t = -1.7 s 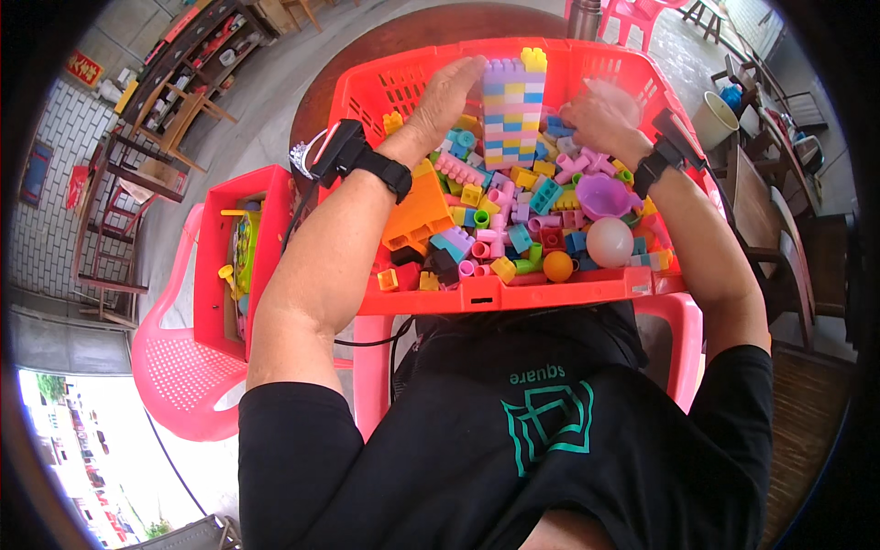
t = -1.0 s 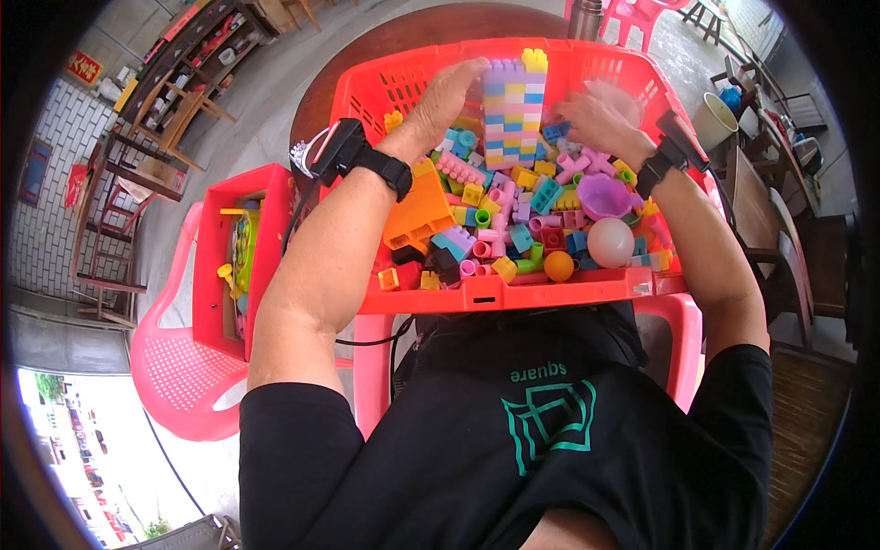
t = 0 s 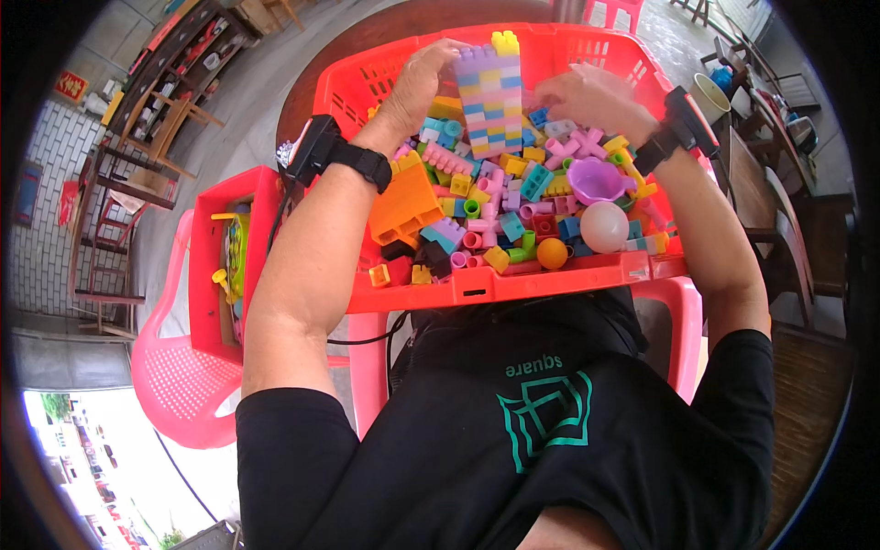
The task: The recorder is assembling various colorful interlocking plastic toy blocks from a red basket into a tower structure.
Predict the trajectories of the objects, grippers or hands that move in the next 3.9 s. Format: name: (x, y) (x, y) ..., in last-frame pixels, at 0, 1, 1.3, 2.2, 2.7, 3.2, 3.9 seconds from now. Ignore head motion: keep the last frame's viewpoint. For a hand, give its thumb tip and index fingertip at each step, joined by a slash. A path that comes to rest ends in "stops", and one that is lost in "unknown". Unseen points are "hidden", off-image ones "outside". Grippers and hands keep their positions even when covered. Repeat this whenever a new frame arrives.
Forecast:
multicolored block tower: (491, 99) (501, 96) (515, 99) (522, 103) (526, 100) (528, 99) (516, 100)
teal faucet-shaped toy piece: (443, 131) (443, 131) (443, 131) hidden hidden hidden (430, 91)
left hand: (454, 50)/(479, 53) (462, 49)/(491, 60) (477, 53)/(502, 66) (516, 87)/(512, 79) (495, 121)/(499, 101) (469, 138)/(484, 123) (423, 69)/(437, 55)
right hand: (561, 113)/(553, 101) (540, 134)/(530, 117) (567, 69)/(559, 51) (532, 62)/(516, 40) (537, 66)/(525, 41) (544, 76)/(534, 46) (517, 81)/(519, 57)

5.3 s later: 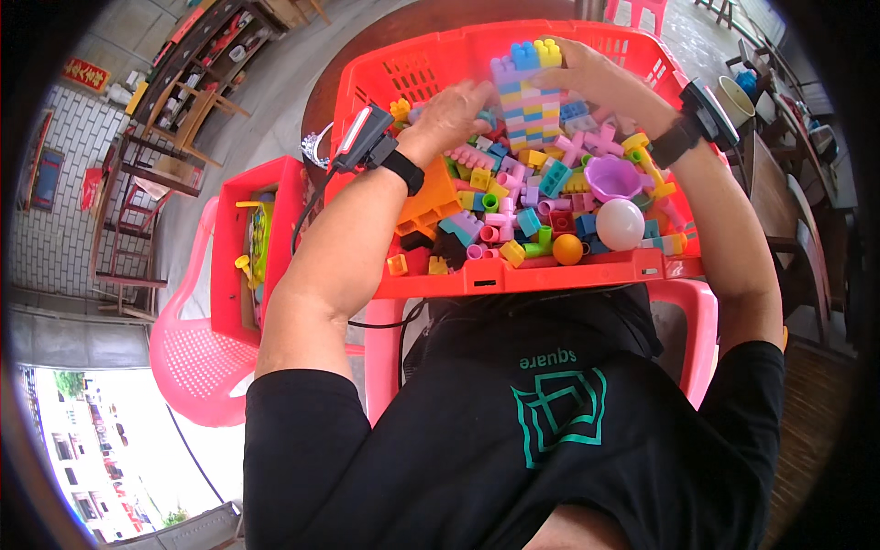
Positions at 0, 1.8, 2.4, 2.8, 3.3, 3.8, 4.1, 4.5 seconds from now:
small white block: hidden (495, 45) (501, 58) (503, 61) (503, 64) (503, 67) (503, 69) (508, 58)
left hand: (487, 126)/(490, 93) (498, 53)/(483, 33) (511, 66)/(496, 46) (516, 71)/(499, 49) (523, 81)/(520, 57) (515, 83)/(515, 50) (523, 84)/(504, 58) (502, 97)/(496, 74)
right hand: (527, 79)/(531, 63) (533, 83)/(537, 66) (536, 82)/(535, 63) (536, 84)/(535, 64) (541, 79)/(540, 56) (539, 79)/(544, 61) (542, 92)/(540, 68) (537, 89)/(535, 69)

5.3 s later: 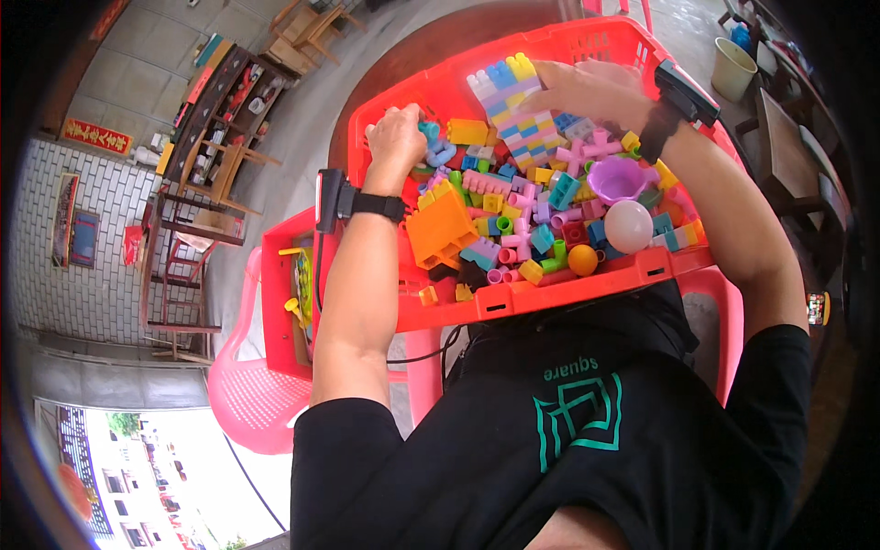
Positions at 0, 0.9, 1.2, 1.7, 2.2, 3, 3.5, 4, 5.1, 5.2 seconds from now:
multicolored block tower: (518, 113) (517, 119) (532, 204) (532, 204) (532, 204) (532, 204) (571, 213) (499, 120) (472, 122) (460, 119)
small blue block: (500, 74) (503, 83) (540, 257) (540, 257) (540, 257) (540, 257) (593, 235) (467, 53) (444, 65) (425, 63)
small white block: (481, 85) (487, 95) (521, 260) (521, 260) (521, 260) (521, 260) (579, 251) (452, 62) (421, 70) (404, 71)
teal faucet-shaped toy piece: (430, 136) (437, 92) (452, 87) (483, 98) (485, 103) (429, 158) stops
small blue block: hidden (458, 72) (475, 65) (507, 76) (508, 84) (533, 68) (574, 80) (540, 58) (571, 80) (589, 91)
small white block: hidden (464, 91) (482, 85) (512, 104) (505, 113) (492, 116) (486, 118) hidden hidden hidden
left hand: (415, 130)/(416, 120) (457, 87)/(456, 71) (476, 84)/(459, 60) (497, 97)/(488, 72) (498, 86)/(498, 81) (492, 169)/(526, 132) (534, 199)/(567, 163) (497, 116)/(522, 90) (447, 69)/(454, 61) (430, 67)/(435, 60)
right hand: (533, 115)/(540, 90) (511, 93)/(509, 84) (499, 83)/(502, 79) (503, 89)/(502, 85) (500, 98)/(502, 87) (532, 85)/(525, 61) (574, 98)/(573, 74) (542, 71)/(532, 54) (577, 82)/(558, 70) (592, 89)/(573, 80)

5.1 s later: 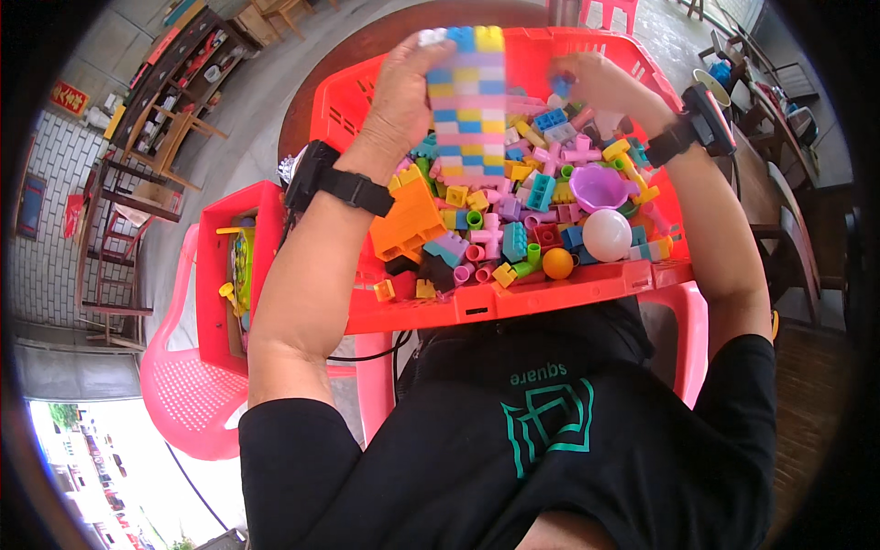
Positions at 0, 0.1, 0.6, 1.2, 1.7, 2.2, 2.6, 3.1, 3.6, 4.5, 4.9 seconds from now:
multicolored block tower: (467, 106) (454, 101) (496, 125) (495, 124) (515, 129) (510, 130) (513, 130) (507, 131) (501, 133) (491, 126) (477, 127)
small blue block: (461, 39) (439, 33) (493, 68) (489, 69) (522, 80) (518, 78) (525, 82) (520, 83) hidden hidden hidden
small white block: (432, 39) (411, 37) (467, 66) (465, 72) (495, 76) (491, 74) (499, 77) (494, 78) (483, 87) hidden hidden
small blue block: (561, 85) (576, 99) (542, 124) hidden hidden hidden hidden hidden hidden hidden hidden
long blue block: (551, 120) (551, 120) (551, 105) (550, 85) (545, 56) (535, 51) (520, 56) (508, 56) (499, 64) (482, 60) (457, 64)
left hand: (451, 47)/(458, 40) (432, 41)/(438, 35) (474, 61)/(492, 60) (467, 52)/(492, 58) (526, 98)/(522, 78) (524, 94)/(523, 77) (529, 100)/(528, 79) (524, 113)/(526, 83) (524, 106)/(522, 83) (460, 54)/(475, 62) (438, 47)/(460, 48)
right hand: (567, 88)/(550, 73) (579, 98)/(562, 85) (557, 121)/(544, 115) (554, 94)/(551, 71) (534, 51)/(528, 53) (537, 47)/(517, 39) (523, 50)/(511, 42) (521, 60)/(506, 39) (513, 75)/(495, 52) (536, 54)/(526, 42) (578, 122)/(570, 120)

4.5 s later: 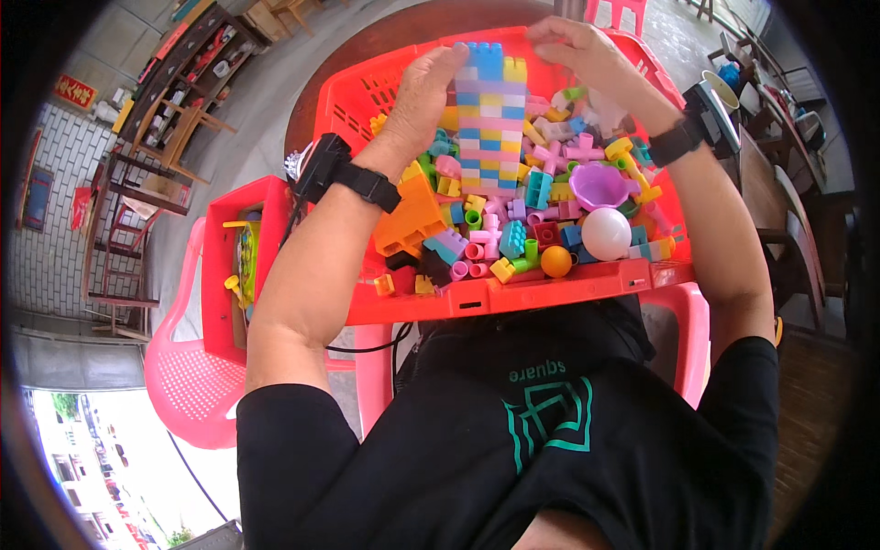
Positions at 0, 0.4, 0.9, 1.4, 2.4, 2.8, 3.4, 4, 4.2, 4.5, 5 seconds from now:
small blue block: hidden hidden hidden (536, 45) (530, 45) hidden hidden (579, 120) (579, 120) (579, 120) hidden
long blue block: (481, 58) (459, 62) (476, 65) (470, 66) (476, 63) (470, 61) (476, 64) (472, 64) stops
left hand: (461, 52)/(477, 60) (439, 46)/(461, 46) (461, 46)/(477, 51) (489, 74)/(479, 51) (504, 86)/(491, 66) (493, 70)/(488, 64) (466, 46)/(484, 61) (473, 53)/(483, 64) (472, 52)/(482, 63) (502, 89)/(488, 66) (500, 89)/(482, 66)
right hand: (538, 52)/(528, 40) (582, 121)/(574, 119) (577, 116)/(575, 113) (544, 59)/(532, 42) (536, 53)/(526, 33) (587, 86)/(575, 74) (580, 99)/(573, 87) (520, 60)/(508, 40) (517, 68)/(511, 45) (518, 75)/(510, 49) (520, 81)/(502, 53)

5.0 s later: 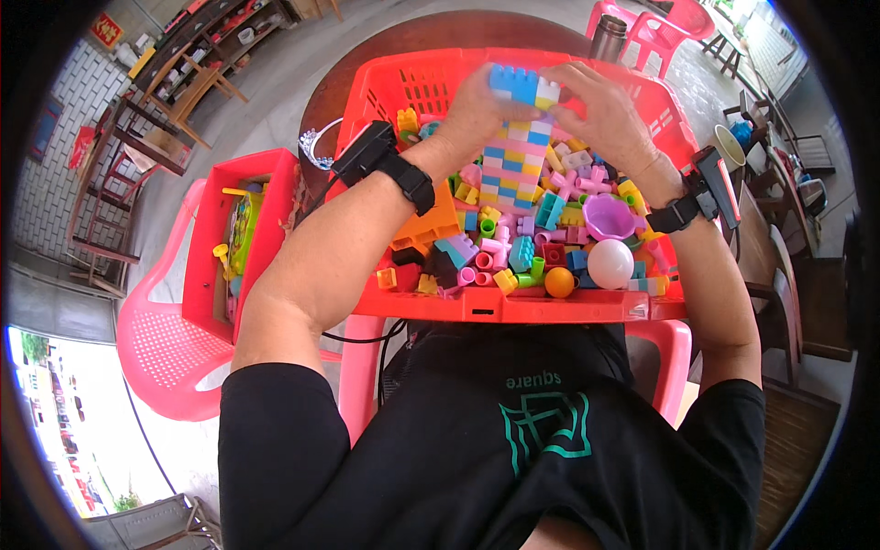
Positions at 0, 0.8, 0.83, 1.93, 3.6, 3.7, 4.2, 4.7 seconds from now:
long blue block: (513, 81) (518, 75) (517, 76) (513, 77) (494, 70) stops
small white block: (549, 89) (550, 82) (549, 82) (543, 82) (523, 71) (530, 72) stops
left hand: (539, 109)/(525, 83) (513, 96)/(518, 59) (516, 111)/(522, 64) (507, 123)/(516, 70) (495, 88)/(493, 61) (496, 88)/(496, 63) (479, 52)/(495, 63) (506, 81)/(508, 71)
right hand: (559, 106)/(549, 76) (541, 140)/(548, 71) (540, 141)/(549, 71) (536, 136)/(538, 73) (574, 149)/(571, 149) (571, 152)/(568, 154) (567, 149)/(570, 140) (575, 116)/(576, 95)

